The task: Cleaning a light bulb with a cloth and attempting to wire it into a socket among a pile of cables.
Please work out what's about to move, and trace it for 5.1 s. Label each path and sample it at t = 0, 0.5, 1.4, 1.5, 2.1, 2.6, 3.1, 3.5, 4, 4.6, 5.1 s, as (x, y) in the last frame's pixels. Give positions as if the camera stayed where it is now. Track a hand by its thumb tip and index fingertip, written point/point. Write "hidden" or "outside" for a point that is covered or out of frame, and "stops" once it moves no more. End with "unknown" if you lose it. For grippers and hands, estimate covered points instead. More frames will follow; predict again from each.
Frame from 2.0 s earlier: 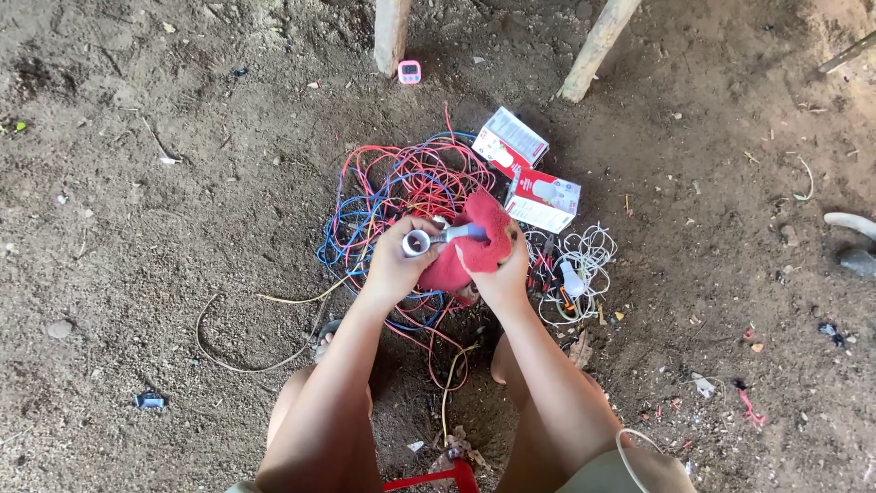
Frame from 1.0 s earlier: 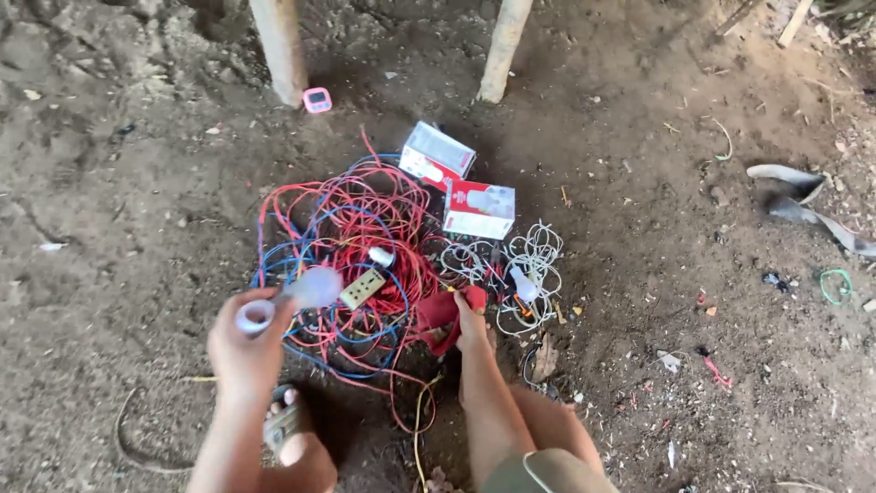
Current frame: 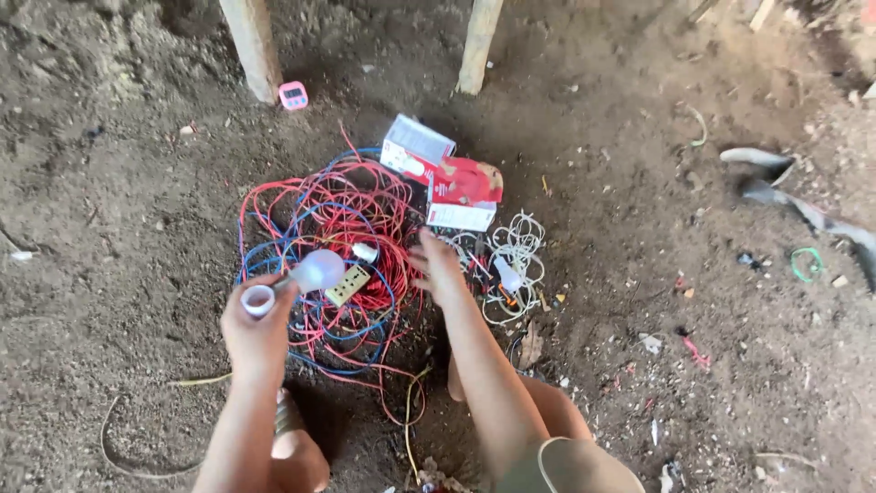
white light bulb: (316, 271) (360, 277) (375, 271) (375, 273) (392, 256) (392, 259) (391, 261) (392, 264) (394, 273) stops
white bulb socket adapter: (257, 300) (296, 300) (332, 300) (339, 303) (343, 286) (343, 290) (345, 287) (342, 285) (349, 287) (352, 278) (348, 285)
left hand: (292, 285)/(277, 280) (340, 292)/(321, 279) (358, 295)/(343, 282) (365, 299)/(346, 286) (343, 291)/(349, 269) (341, 284)/(356, 283) (343, 285)/(355, 281) (345, 289)/(350, 273) (352, 296)/(352, 269) (321, 268)/(339, 270) (349, 282)/(355, 273)
right hand: (424, 230)/(425, 238) (380, 285)/(384, 249) (370, 284)/(376, 237) (370, 286)/(375, 239) (393, 257)/(395, 223) (394, 251)/(392, 228) (390, 258)/(388, 231) (389, 255)/(396, 241) (386, 258)/(396, 261) (390, 253)/(401, 252) (383, 263)/(395, 253)

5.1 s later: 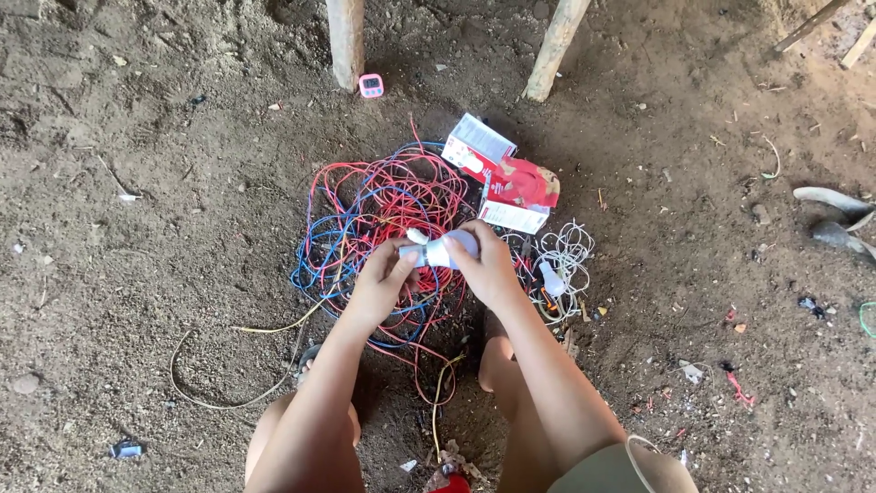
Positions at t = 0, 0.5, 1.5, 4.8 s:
white light bulb: (450, 249) (451, 256) (451, 251) (585, 284)
white bulb socket adapter: (412, 255) (418, 258) (417, 258) (567, 266)
left hand: (414, 252)/(419, 246) (423, 268)/(422, 247) (409, 252)/(414, 249) unknown
right hand: (446, 239)/(456, 235) (449, 232)/(453, 254) (442, 235)/(455, 239) (533, 297)/(538, 295)

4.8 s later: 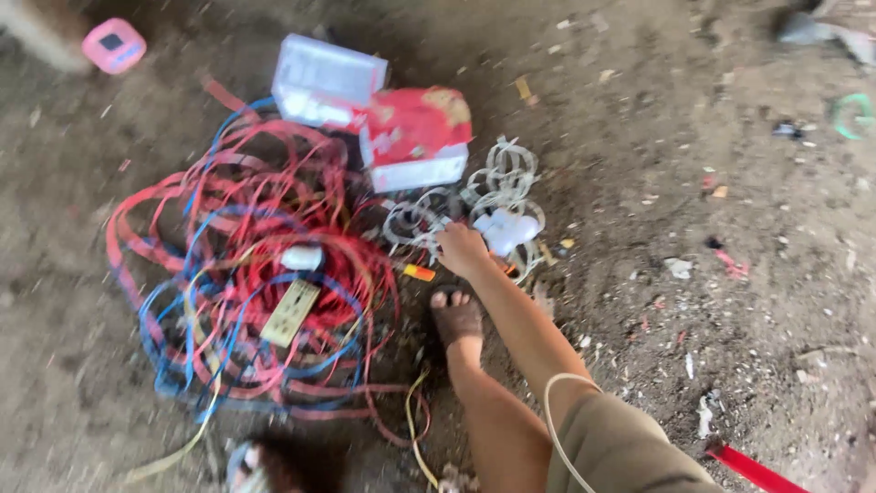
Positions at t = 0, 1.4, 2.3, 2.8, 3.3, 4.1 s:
yellow and red screwdriver: (418, 273) (405, 269) (401, 255) (338, 250) outside outside
red plug on brown wire: hidden (198, 304) (182, 264) (55, 387) outside outside
white wired lamp holder: (302, 257) (302, 257) (302, 257) (163, 306) outside hidden
right hand: (441, 254)/(446, 246) (422, 278)/(429, 271) (412, 266)/(422, 255) (358, 260)/(364, 246) (330, 474)/(342, 425) (326, 463)/(284, 460)

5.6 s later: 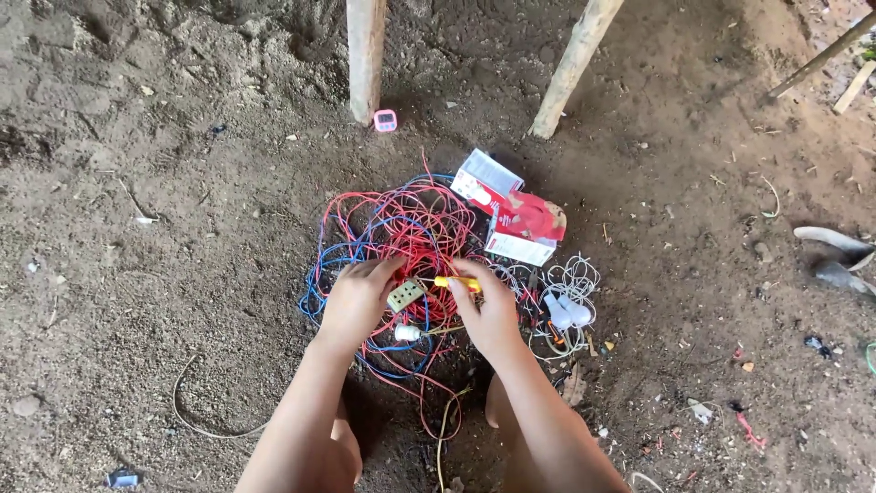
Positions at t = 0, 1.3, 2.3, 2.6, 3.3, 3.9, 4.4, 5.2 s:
left hand: (391, 280)/(406, 256) (395, 278)/(406, 256) (393, 280)/(404, 257) (395, 280)/(404, 258) (395, 283)/(406, 260) (397, 283)/(408, 262) (396, 284)/(405, 263) (411, 287)/(418, 263)
right hand: (452, 280)/(456, 262) (443, 276)/(443, 263) (444, 266)/(454, 282) (443, 277)/(450, 260) (446, 268)/(456, 244) (448, 257)/(453, 260) (435, 282)/(439, 272) (443, 276)/(441, 269)

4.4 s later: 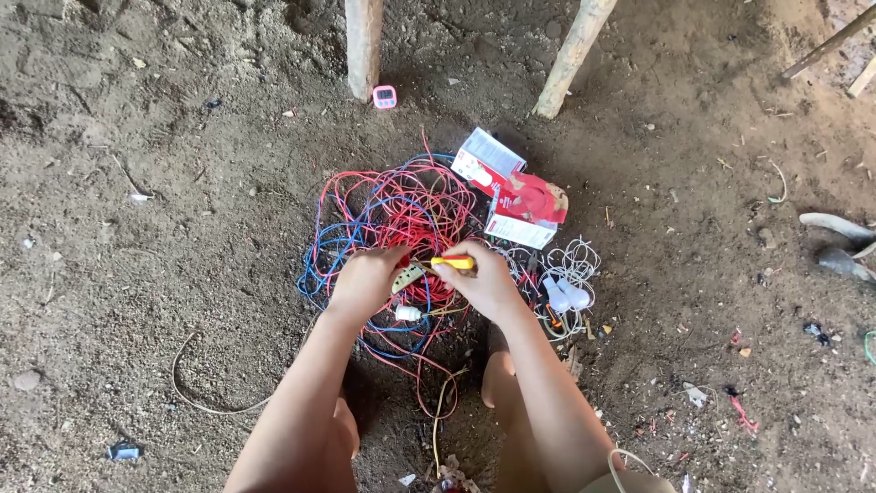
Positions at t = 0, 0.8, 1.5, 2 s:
yellow and red screwdriver: (449, 262) (465, 261) (459, 248) (466, 255)
left hand: (398, 270)/(408, 249) (414, 273)/(422, 250) (414, 279)/(421, 256) (409, 280)/(417, 255)
right hand: (439, 269)/(443, 259) (447, 263)/(446, 256) (454, 257)/(445, 242) (462, 249)/(462, 262)

